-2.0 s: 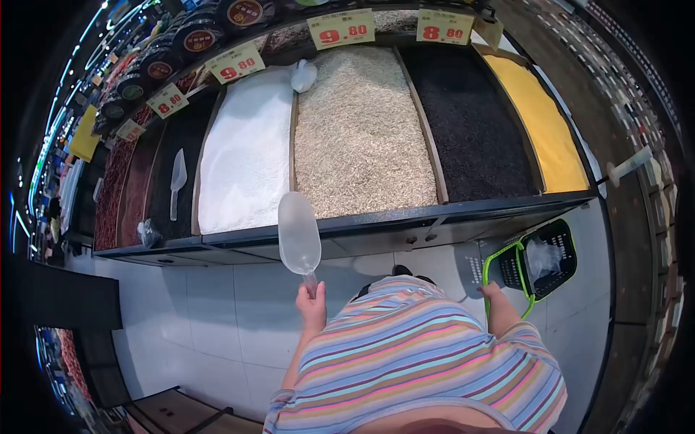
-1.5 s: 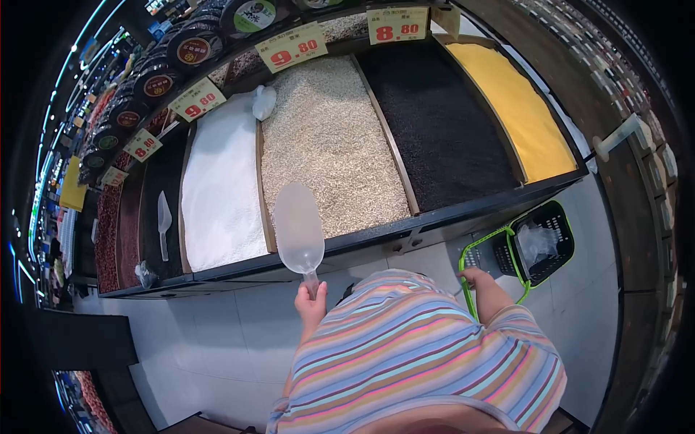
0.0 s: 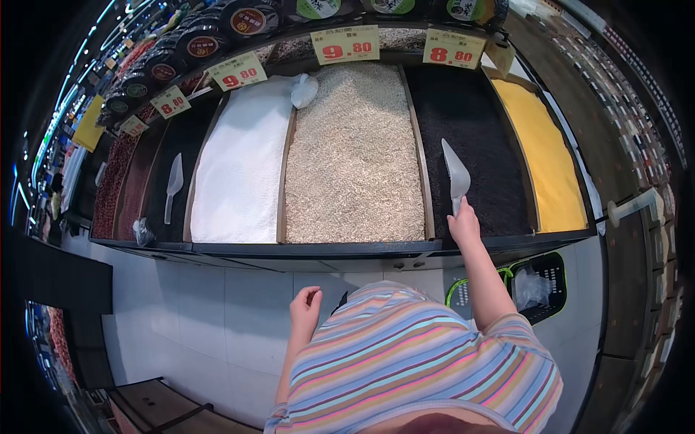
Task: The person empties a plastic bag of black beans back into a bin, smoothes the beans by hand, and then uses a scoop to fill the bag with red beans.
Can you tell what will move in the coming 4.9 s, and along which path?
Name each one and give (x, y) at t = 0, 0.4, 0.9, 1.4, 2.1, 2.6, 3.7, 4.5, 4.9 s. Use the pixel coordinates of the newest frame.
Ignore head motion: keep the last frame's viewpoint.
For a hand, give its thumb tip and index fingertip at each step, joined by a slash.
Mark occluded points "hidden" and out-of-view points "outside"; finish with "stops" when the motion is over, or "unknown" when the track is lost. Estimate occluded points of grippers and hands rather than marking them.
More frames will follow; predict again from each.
translucent plastic scoop: (457, 176) (441, 176) stops
small knotted bag of white grains: (304, 91) (304, 91) (304, 91) (304, 91) (300, 88) (304, 72) stops
left hand: (319, 293)/(318, 290) (302, 311)/(300, 308) (266, 285)/(261, 277) (280, 230)/(268, 212) (284, 233)/(273, 216) (284, 236)/(273, 217) (161, 242)/(147, 237) (147, 225)/(134, 234) (151, 220)/(139, 221)
right hand: (450, 217)/(465, 197) (438, 222)/(455, 197) (420, 221)/(433, 194) (312, 138)/(319, 115) (294, 73)/(302, 71) (299, 64)/(306, 61) (251, 223)/(243, 201) (251, 219)/(246, 199) (205, 210)/(198, 191)

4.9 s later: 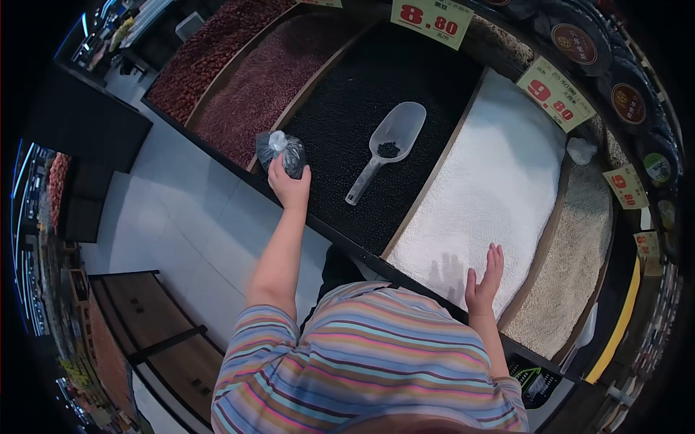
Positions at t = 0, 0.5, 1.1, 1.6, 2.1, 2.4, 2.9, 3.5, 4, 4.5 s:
clear plastic bag for black beans: (280, 153) (302, 127) (345, 85) (343, 80) (323, 80) (282, 92) (231, 105) (241, 113) (255, 117) (263, 120)
translucent plastic scoop: (393, 140) (393, 140) (410, 99) (414, 96) (410, 96) (402, 119) (290, 202) (322, 170) (368, 131) (333, 206)
left hand: (306, 167)/(280, 155) (315, 153)/(300, 128) (352, 112)/(349, 85) (344, 85)/(341, 72) (317, 71)/(318, 62) (271, 82)/(275, 71) (216, 100)/(225, 84) (226, 106)/(235, 91) (242, 107)/(249, 95) (250, 110)/(259, 97)
right hand: (473, 270)/(490, 250) (337, 192)/(342, 162) (370, 160)/(369, 134) (392, 137)/(397, 118) (412, 144)/(409, 126) (396, 172)/(415, 148) (327, 224)/(318, 209) (352, 186)/(347, 180) (393, 156)/(388, 151) (371, 232)/(363, 222)

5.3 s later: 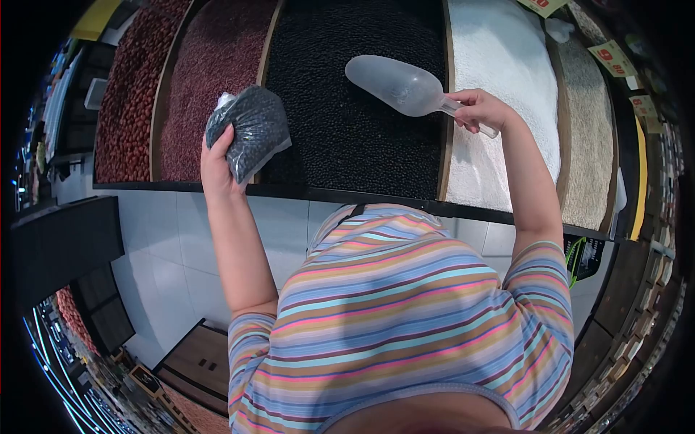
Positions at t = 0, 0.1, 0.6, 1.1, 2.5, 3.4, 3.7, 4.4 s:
clear plastic bag for black beans: (249, 130) (251, 131) (290, 121) (326, 130) (337, 136) (331, 132) (332, 139) (342, 150)
translucent plastic scoop: (405, 88) (410, 83) (444, 97) (501, 96) (499, 82) stops
left hand: (233, 127)/(232, 108) (234, 128)/(236, 108) (282, 115)/(276, 97) (330, 130)/(321, 114) (345, 161)/(342, 145) (340, 164)/(331, 147) (343, 153)/(336, 146) (326, 143)/(324, 134)
right hand: (457, 115)/(441, 100) (464, 116)/(448, 100) (470, 157)/(466, 131) (493, 151)/(506, 130) (514, 135)/(520, 119) (347, 138)/(345, 125) (352, 146)/(347, 135) (352, 147)/(357, 131)

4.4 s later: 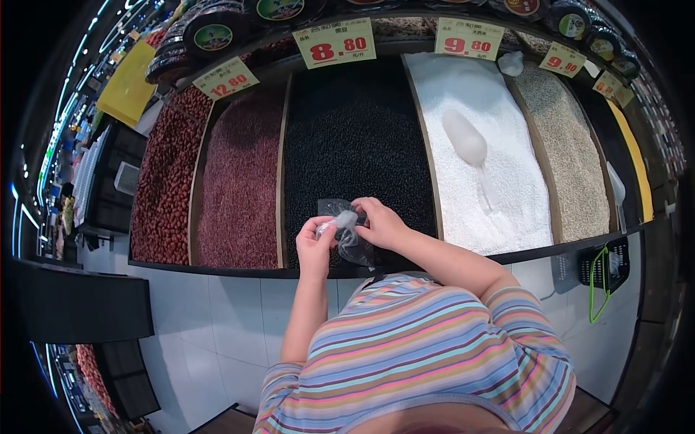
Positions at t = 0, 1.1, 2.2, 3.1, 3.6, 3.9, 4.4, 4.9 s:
clear plastic bag for black beans: (347, 230) (342, 213) (368, 157) (364, 135) (366, 138) (366, 132) (363, 119) (363, 104)
left hand: (334, 226)/(332, 220) (334, 225)/(340, 228) (336, 126)/(351, 126) (362, 155)/(357, 135) (326, 109)/(331, 111) (323, 92)/(328, 94) (300, 82)/(305, 82) (282, 75)/(286, 74)
right hand: (356, 228)/(358, 214) (366, 196)/(359, 181) (371, 196)/(368, 172) (380, 157)/(382, 129) (397, 158)/(394, 146) (410, 151)/(410, 149) (418, 122)/(420, 125) (415, 92)/(417, 94)

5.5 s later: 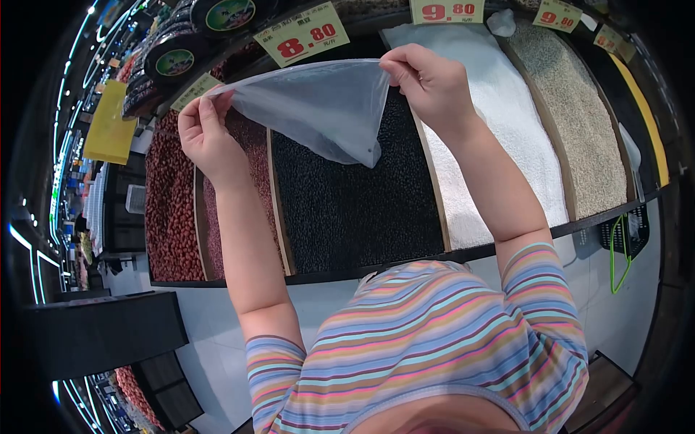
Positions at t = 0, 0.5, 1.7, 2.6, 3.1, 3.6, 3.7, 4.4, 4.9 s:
clear plastic bag for black beans: (320, 109) (317, 127) (397, 250) (381, 187) (387, 237) (384, 245) (414, 266) (352, 278) (379, 267)
left hand: (204, 101)/(209, 96) (185, 125)/(191, 119) (289, 282)/(299, 270) (322, 247)/(325, 251) (367, 264)/(381, 242) (330, 241)/(341, 245) (373, 237)/(395, 237) (341, 257)/(346, 253) (357, 241)/(366, 239)
right hand: (384, 67)/(387, 67) (396, 105)/(390, 83) (401, 208)/(385, 192) (494, 188)/(484, 147) (411, 254)/(397, 253) (442, 193)/(409, 194) (413, 221)/(391, 225) (412, 275)/(387, 259) (426, 254)/(385, 243)

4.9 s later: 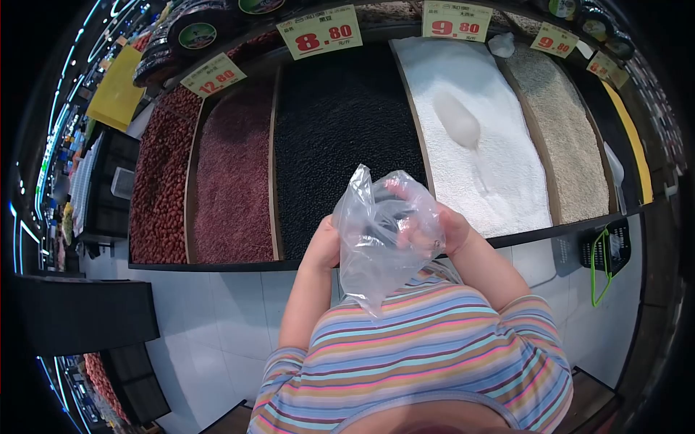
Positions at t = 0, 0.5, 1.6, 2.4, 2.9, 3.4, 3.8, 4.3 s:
clear plastic bag for black beans: (382, 237) (383, 216) (380, 204) (405, 236) (396, 240) (406, 231) (401, 232) (394, 231)
left hand: (359, 216)/(367, 215) (361, 232)/(371, 225) (335, 221)/(342, 216) (375, 245)/(379, 245) (360, 157)/(348, 131) (357, 134)/(348, 109) (356, 143)/(342, 127) (359, 168)/(350, 148)
right hand: (433, 216)/(394, 206) (430, 164)/(427, 172) (433, 163)/(428, 159) (420, 191)/(414, 185) (409, 203)/(404, 199) (408, 204)/(404, 200) (410, 205)/(404, 201) (404, 207)/(403, 202)

